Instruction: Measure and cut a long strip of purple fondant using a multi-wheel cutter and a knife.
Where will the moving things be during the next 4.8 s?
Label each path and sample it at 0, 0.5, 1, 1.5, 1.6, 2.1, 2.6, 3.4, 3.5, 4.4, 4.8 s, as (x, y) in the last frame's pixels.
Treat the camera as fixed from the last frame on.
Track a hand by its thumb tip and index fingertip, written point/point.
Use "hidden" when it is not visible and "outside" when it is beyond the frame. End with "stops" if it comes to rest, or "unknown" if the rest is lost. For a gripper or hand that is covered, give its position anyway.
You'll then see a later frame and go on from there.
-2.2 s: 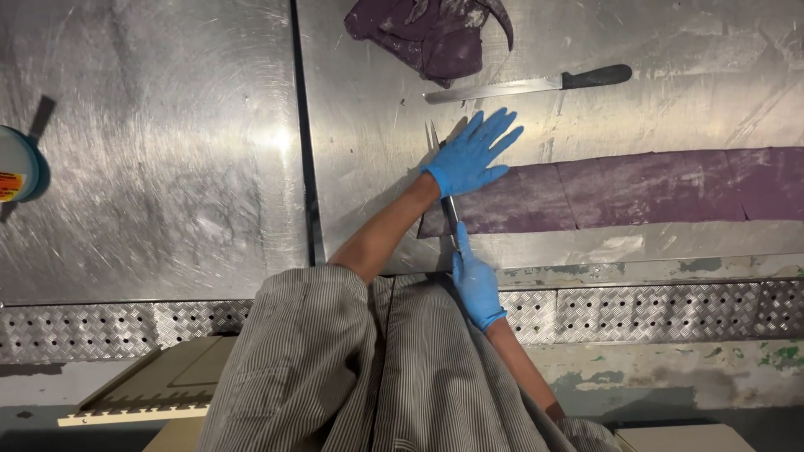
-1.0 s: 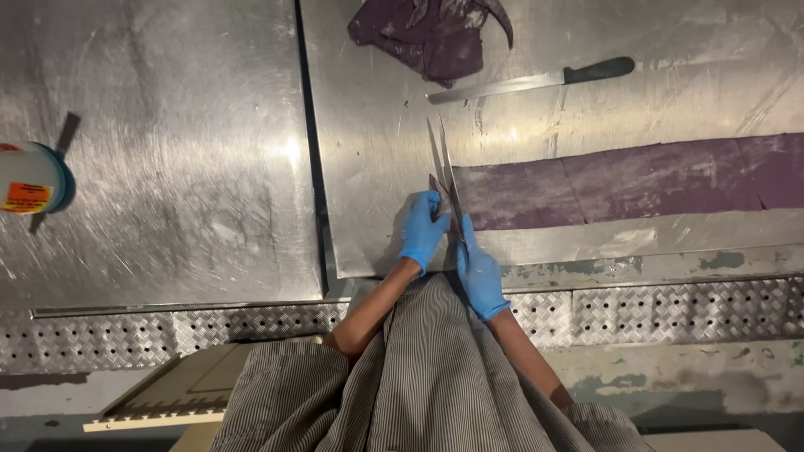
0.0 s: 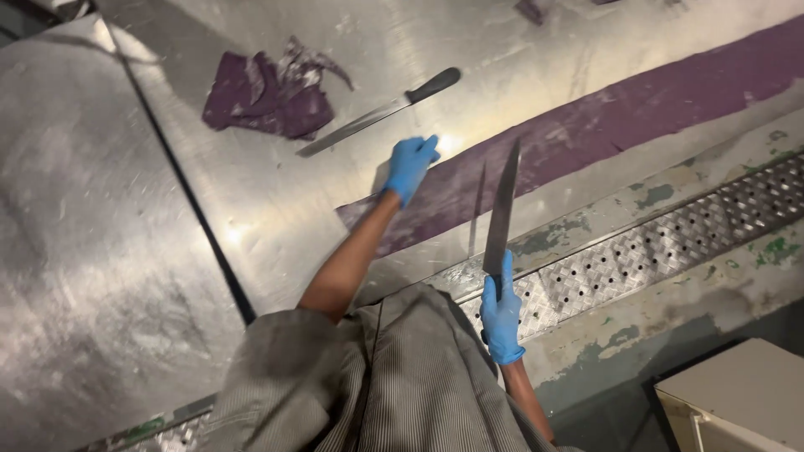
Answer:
large pointed chef's knife: (501, 226) (383, 222) (379, 232) (371, 233) (370, 236) (366, 225) (401, 232) (554, 243) (550, 235) (393, 221) (397, 226)
purple fondant triangle: hidden hidden hidden (355, 241) (356, 240) (360, 238) (334, 256) (517, 45) (523, 44) stops
left hand: (436, 138)/(433, 149) (358, 213)/(354, 199) (395, 201)/(391, 167) (415, 205)/(424, 171) (413, 205)/(421, 171) (357, 214)/(356, 191) (333, 285)/(343, 270) (488, 62)/(483, 46) (467, 88)/(452, 78) (385, 255)/(380, 238) (417, 173)/(413, 136)
right hand: (489, 278)/(511, 251) (388, 279)/(402, 243) (372, 279)/(386, 247) (363, 283)/(375, 249) (365, 282)/(377, 249) (364, 278)/(380, 245) (393, 287)/(410, 260) (507, 292)/(540, 278) (506, 287)/(539, 270) (420, 270)/(418, 234) (423, 270)/(418, 236)

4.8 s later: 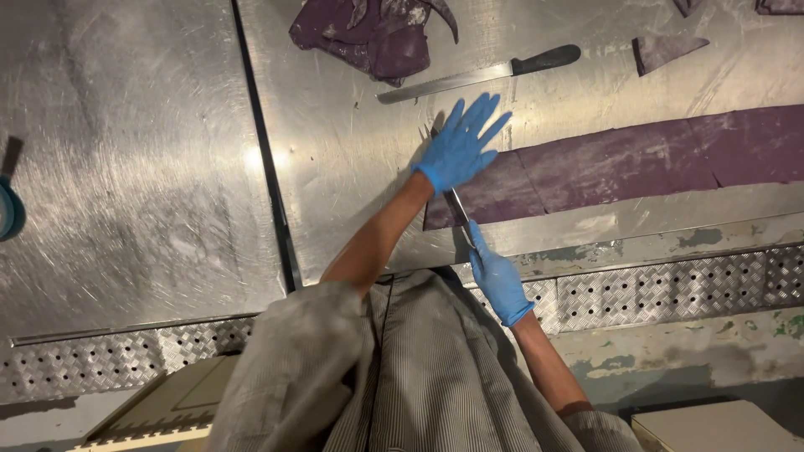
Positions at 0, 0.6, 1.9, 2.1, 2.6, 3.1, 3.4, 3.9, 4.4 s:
large pointed chef's knife: (457, 203) (457, 198) (585, 201) (598, 208) (513, 198) (477, 191) (472, 195) (467, 203) (465, 189)
purple fondant triangle: (438, 215) (438, 215) (577, 63) outside hidden hidden hidden hidden hidden
left hand: (495, 155)/(503, 116) (444, 179)/(419, 151) (574, 77)/(568, 12) outside (452, 161)/(451, 143) (448, 171)/(450, 156) (488, 164)/(491, 131) (523, 185)/(543, 152) (462, 157)/(465, 122)
right hand: (469, 255)/(475, 220) (471, 255)/(478, 221) (554, 261)/(582, 236) (568, 262)/(594, 240) (505, 255)/(527, 226) (463, 246)/(487, 216) (457, 245)/(480, 217) (450, 247)/(476, 217) (450, 243)/(473, 214)

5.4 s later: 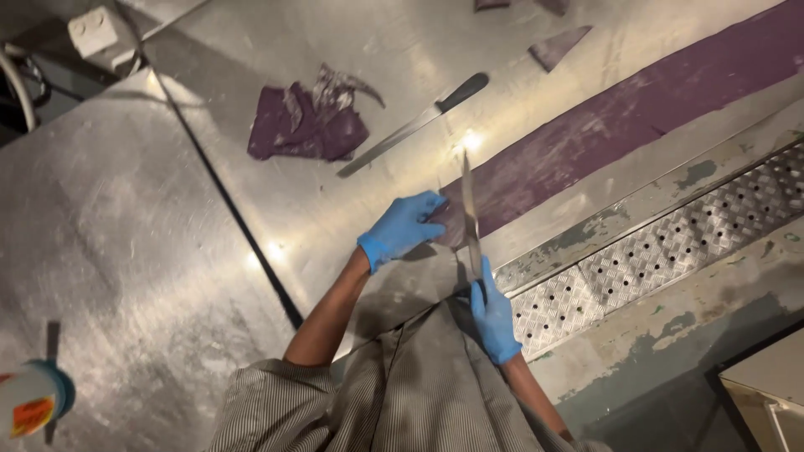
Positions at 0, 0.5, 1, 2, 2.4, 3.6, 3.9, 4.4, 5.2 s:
large pointed chef's knife: (471, 226) (667, 218) (585, 196) (491, 221) (498, 224) (491, 220) (486, 223) (526, 223) (768, 179)
purple fondant triangle: (448, 220) outside (718, 33) stops
purple fondant triangle: hidden hidden hidden hidden hidden (484, 233) (479, 229) (483, 241) outside
left hand: (446, 229)/(451, 207) (684, 19)/outside (486, 225)/(471, 211) (480, 263)/(475, 248) (502, 218)/(489, 193) (488, 247)/(470, 237) (488, 241)/(472, 232) (484, 233)/(469, 205) outside
right hand: (476, 285)/(490, 255) (635, 268)/(665, 247) (599, 254)/(607, 222) (532, 270)/(524, 238) (531, 271)/(523, 238) (523, 267)/(517, 234) (520, 266)/(514, 233) (546, 274)/(553, 242) (750, 234)/(774, 210)

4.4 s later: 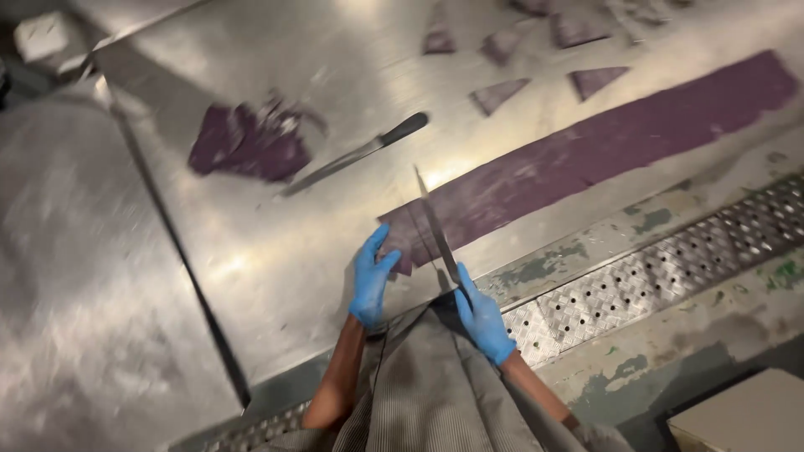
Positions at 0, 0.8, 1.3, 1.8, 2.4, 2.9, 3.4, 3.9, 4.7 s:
large pointed chef's knife: (441, 241) (661, 208) (546, 186) (446, 221) (438, 228) (438, 243) (436, 222) (433, 230) (516, 204)
purple fondant triangle: (398, 257) outside hidden hidden hidden hidden hidden hidden hidden
purple fondant triangle: hidden hidden hidden hidden hidden (412, 222) (427, 227) (415, 241) (441, 58)
left hand: (398, 249)/(387, 222) (574, 10)/outside (422, 199)/(418, 179) (415, 219)/(411, 200) (433, 201)/(424, 176) (487, 209)/(493, 176) (418, 219)/(412, 189) (411, 239)/(406, 229) (411, 137)/(391, 119)
right hand: (459, 292)/(465, 260) (645, 258)/(666, 236) (565, 244)/(574, 212) (463, 280)/(470, 247) (445, 282)/(455, 251) (443, 292)/(452, 260) (442, 281)/(452, 249) (443, 284)/(452, 253) (519, 260)/(533, 229)

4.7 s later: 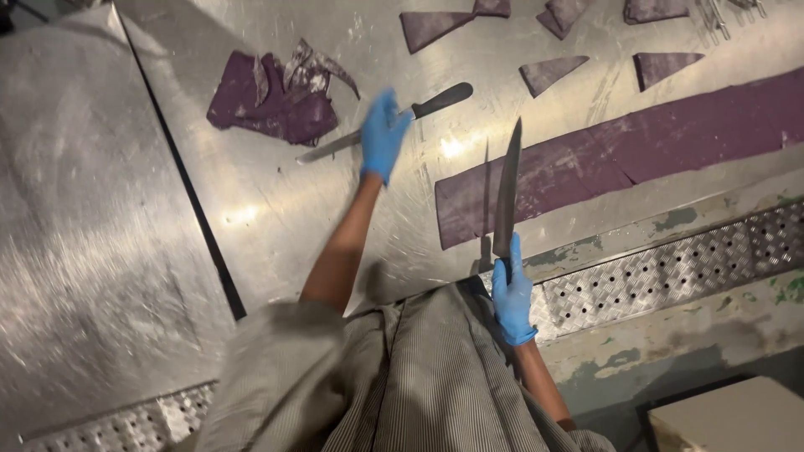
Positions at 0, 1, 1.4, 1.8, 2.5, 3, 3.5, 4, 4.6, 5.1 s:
large pointed chef's knife: (506, 203) (459, 211) (469, 214) (464, 210) (493, 208) (550, 186) (456, 199) (451, 197) (456, 212) (452, 202)
purple fondant triangle: hidden hidden (459, 233) (453, 223) (442, 222) (478, 79) stops
left hand: (412, 116)/(393, 93) (464, 225)/(440, 197) (494, 163)/(493, 128) (451, 225)/(429, 211) (450, 223)/(439, 208) (460, 133)/(444, 99) (431, 188)/(428, 176) (430, 187)/(427, 175) (516, 173)/(522, 138) (451, 156)/(443, 126)
right hand: (499, 260)/(519, 232) (492, 256)/(488, 224) (490, 258)/(490, 225) (488, 260)/(485, 226) (515, 262)/(519, 230) (542, 248)/(560, 218) (461, 262)/(475, 229) (454, 257)/(469, 225) stops

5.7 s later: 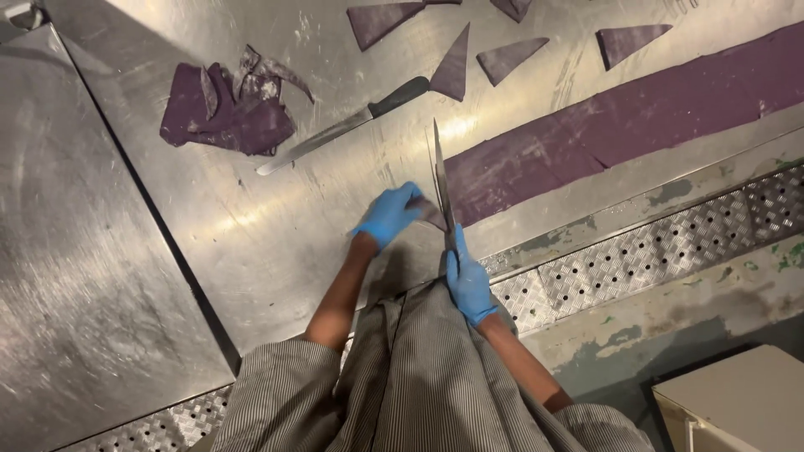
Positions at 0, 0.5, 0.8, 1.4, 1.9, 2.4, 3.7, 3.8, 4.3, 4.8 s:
large pointed chef's knife: (445, 195) (505, 183) (491, 185) (504, 190) (494, 181) (489, 180) (530, 184) stops
purple fondant triangle: (427, 211) (406, 216) (405, 206) stops
purple fondant triangle: hidden hidden hidden (494, 209) (494, 209) (482, 195) (487, 222) stops
left hand: (419, 204)/(415, 195) (412, 200)/(397, 176) (489, 228)/(477, 205) (521, 149)/(509, 116) (477, 167)/(454, 152) (486, 204)/(469, 197) (500, 181)/(499, 150) (498, 181)/(499, 150) (497, 178)/(499, 143) (504, 161)/(512, 131)
right hand: (450, 253)/(463, 221) (524, 241)/(531, 206) (528, 232)/(522, 199) (525, 228)/(521, 193) (524, 229)/(521, 194) (519, 224)/(515, 191) (535, 239)/(548, 207) stops

